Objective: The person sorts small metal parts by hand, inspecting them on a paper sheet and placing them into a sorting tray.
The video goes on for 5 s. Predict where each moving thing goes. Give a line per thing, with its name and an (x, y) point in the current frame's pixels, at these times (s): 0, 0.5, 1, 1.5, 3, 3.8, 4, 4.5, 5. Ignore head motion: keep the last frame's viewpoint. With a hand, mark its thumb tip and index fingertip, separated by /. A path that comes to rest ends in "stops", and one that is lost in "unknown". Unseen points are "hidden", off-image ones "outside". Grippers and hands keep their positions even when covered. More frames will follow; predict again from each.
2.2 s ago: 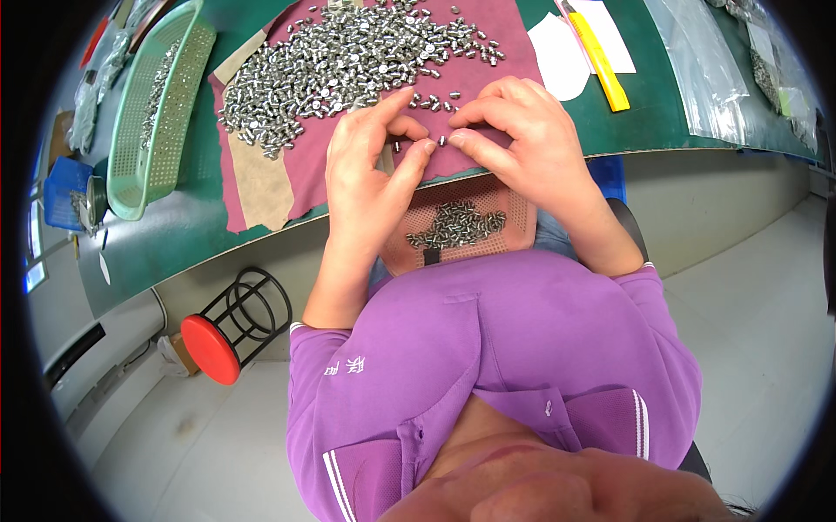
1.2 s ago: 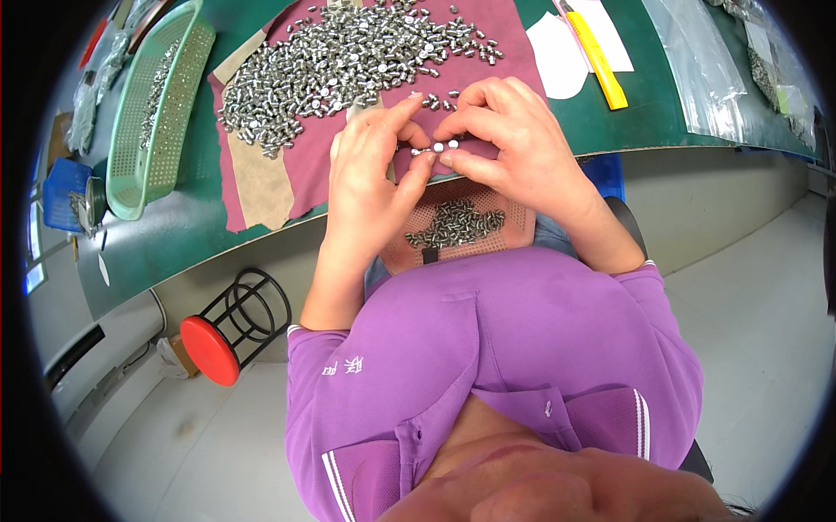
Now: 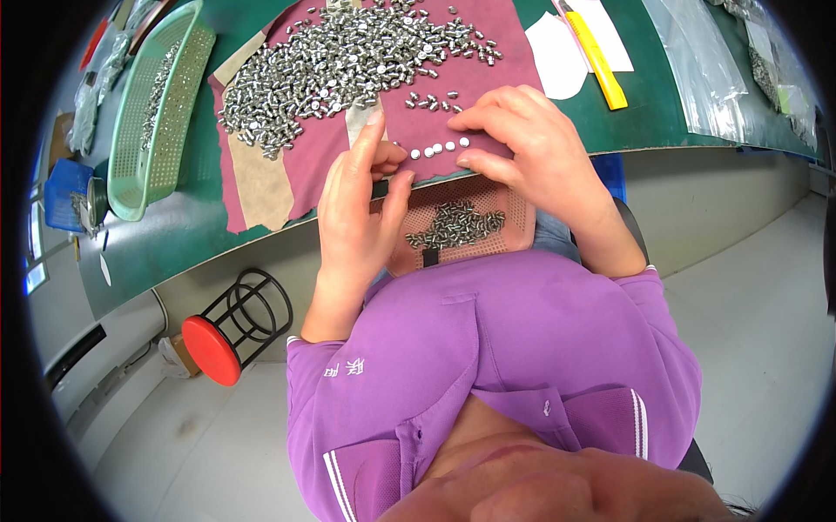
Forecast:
bunch of small silver metal caps: (438, 149) (410, 155) hidden hidden hidden hidden hidden hidden hidden
bunch of small silver metal caps: hidden hidden hidden hidden hidden (447, 130) (444, 135) (441, 140) (434, 140)
left hand: (409, 176)/(381, 108) (406, 169)/(374, 106) (403, 111)/(400, 63) (452, 131)/(467, 116) (442, 129)/(451, 114) (436, 157)/(428, 84) (423, 146)/(425, 81) (428, 154)/(426, 88) (416, 154)/(414, 87)
right hand: (461, 156)/(466, 126) (425, 169)/(424, 148) (477, 83)/(468, 60) (472, 33)/(445, 29) (449, 59)/(424, 51) (473, 139)/(475, 118) (466, 138)/(469, 122) (472, 150)/(475, 135) (460, 139)/(464, 126)

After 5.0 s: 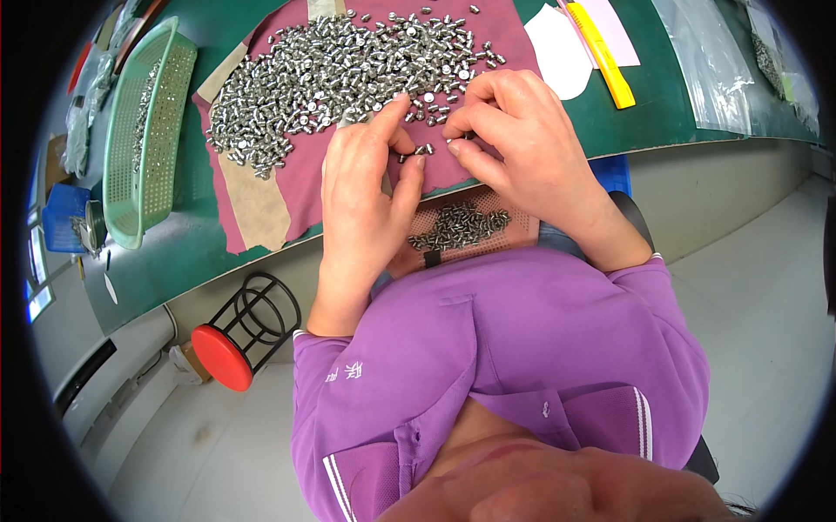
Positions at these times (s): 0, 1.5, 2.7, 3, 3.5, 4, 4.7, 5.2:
bunch of small silver metal caps: (431, 149) (430, 147) (427, 162) (409, 167) (434, 159) (444, 185) hidden hidden
left hand: (413, 162)/(406, 94) (405, 163)/(376, 95) (395, 170)/(382, 103) (393, 176)/(376, 102) (402, 179)/(371, 103) (429, 195)/(423, 119) (451, 144)/(446, 78) (455, 148)/(447, 84)
right hand: (459, 146)/(462, 132) (460, 148)/(463, 127) (458, 177)/(460, 155) (431, 179)/(426, 161) (469, 163)/(471, 136) (460, 191)/(461, 174) (470, 144)/(460, 112) (473, 158)/(463, 134)

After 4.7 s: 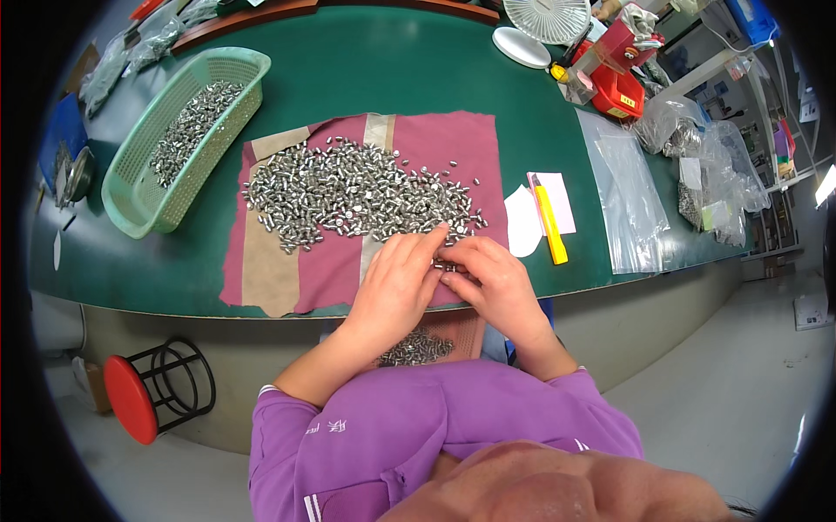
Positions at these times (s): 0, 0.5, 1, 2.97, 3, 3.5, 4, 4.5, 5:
bunch of small silver metal caps: (443, 265) (446, 276) hidden (430, 265) (430, 265) (424, 272) stops
left hand: (433, 276)/(447, 227) (436, 280)/(446, 231) (438, 285)/(451, 236) (415, 282)/(422, 223) (411, 281)/(418, 222) (412, 279)/(423, 225) (408, 281)/(420, 228) (410, 283)/(421, 228) (398, 287)/(404, 228)
right hand: (447, 279)/(446, 254) (447, 290)/(445, 270) (451, 296)/(447, 282) (455, 264)/(459, 245) (456, 263)/(460, 244) (442, 278)/(442, 265) (434, 278)/(440, 262) (440, 278)/(447, 263) (444, 280)/(449, 258)

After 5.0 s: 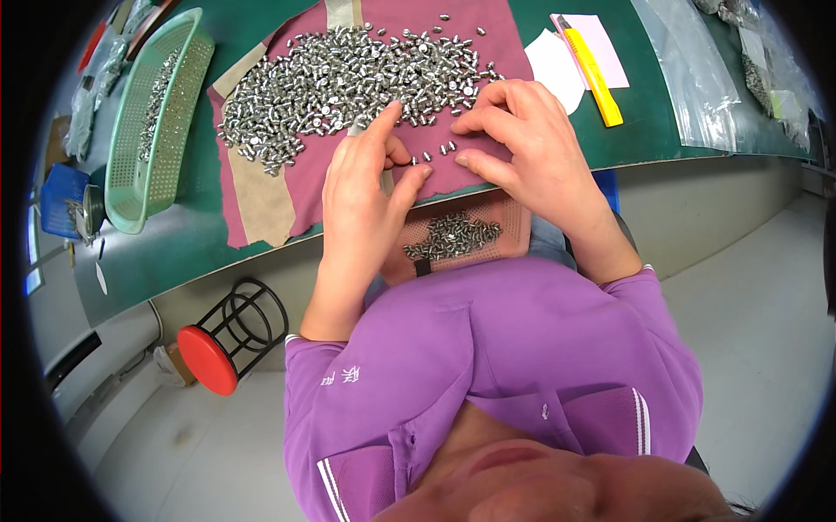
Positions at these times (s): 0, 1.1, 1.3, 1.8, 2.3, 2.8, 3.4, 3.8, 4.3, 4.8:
left hand: (413, 174)/(399, 105) (425, 168)/(408, 95) (425, 170)/(407, 97) (423, 165)/(400, 98) (417, 175)/(397, 94) (421, 180)/(400, 97) (420, 174)/(400, 93) (422, 174)/(405, 100) (430, 145)/(421, 78) (423, 163)/(427, 99)
right hand: (465, 157)/(466, 130) (452, 156)/(457, 141) (451, 162)/(455, 148) (449, 162)/(454, 148) (446, 171)/(449, 155) (451, 172)/(454, 150) (458, 169)/(461, 146) (445, 176)/(450, 161) (477, 137)/(487, 103) (459, 152)/(451, 128)

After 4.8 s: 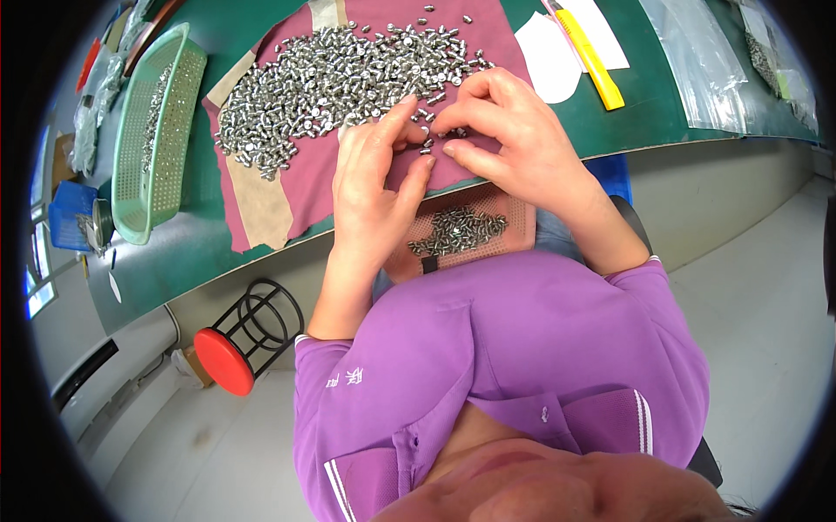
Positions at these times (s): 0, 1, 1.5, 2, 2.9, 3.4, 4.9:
bunch of small silver metal caps: (428, 144) (427, 156) (427, 158) (429, 155) (431, 167) (440, 193) hidden
left hand: (419, 160)/(414, 96) (420, 167)/(408, 97) (414, 173)/(399, 100) (422, 170)/(405, 96) (422, 181)/(409, 104) (424, 201)/(429, 126) (410, 150)/(399, 84)
right hand: (452, 147)/(442, 123) (453, 155)/(450, 135) (450, 162)/(444, 138) (453, 160)/(446, 138) (450, 170)/(445, 150) (455, 189)/(454, 168) (457, 151)/(463, 131)

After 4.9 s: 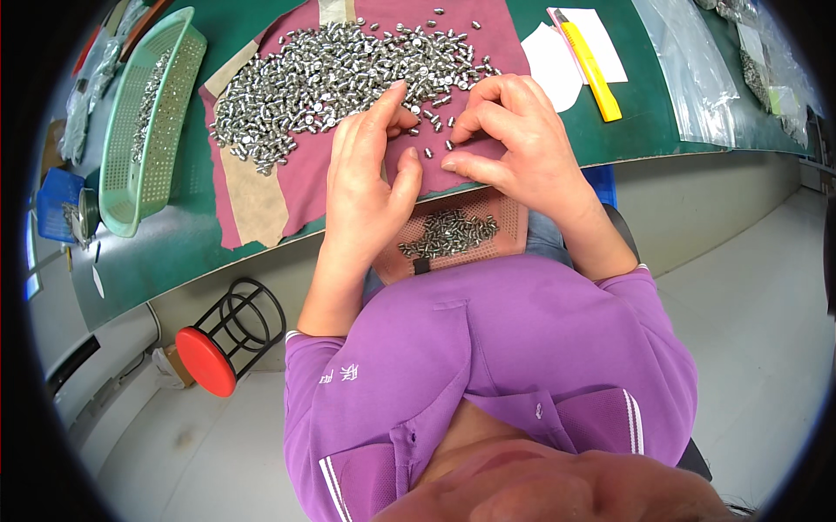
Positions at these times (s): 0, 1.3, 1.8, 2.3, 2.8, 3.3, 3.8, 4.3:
bunch of small silver metal caps: (434, 149) (436, 152) (430, 152) (434, 160) (434, 159) (440, 158) (444, 159) (443, 165)
left hand: (410, 150)/(405, 83) (427, 165)/(418, 99) (427, 165)/(418, 99) (426, 170)/(418, 105) (427, 173)/(419, 98) (437, 170)/(431, 100) (445, 169)/(435, 100) (434, 169)/(418, 83)
right hand: (457, 153)/(464, 134) (463, 156)/(466, 138) (449, 158)/(453, 139) (446, 162)/(450, 148) (448, 166)/(449, 148) (465, 160)/(459, 151) (465, 164)/(459, 147) (460, 171)/(450, 152)

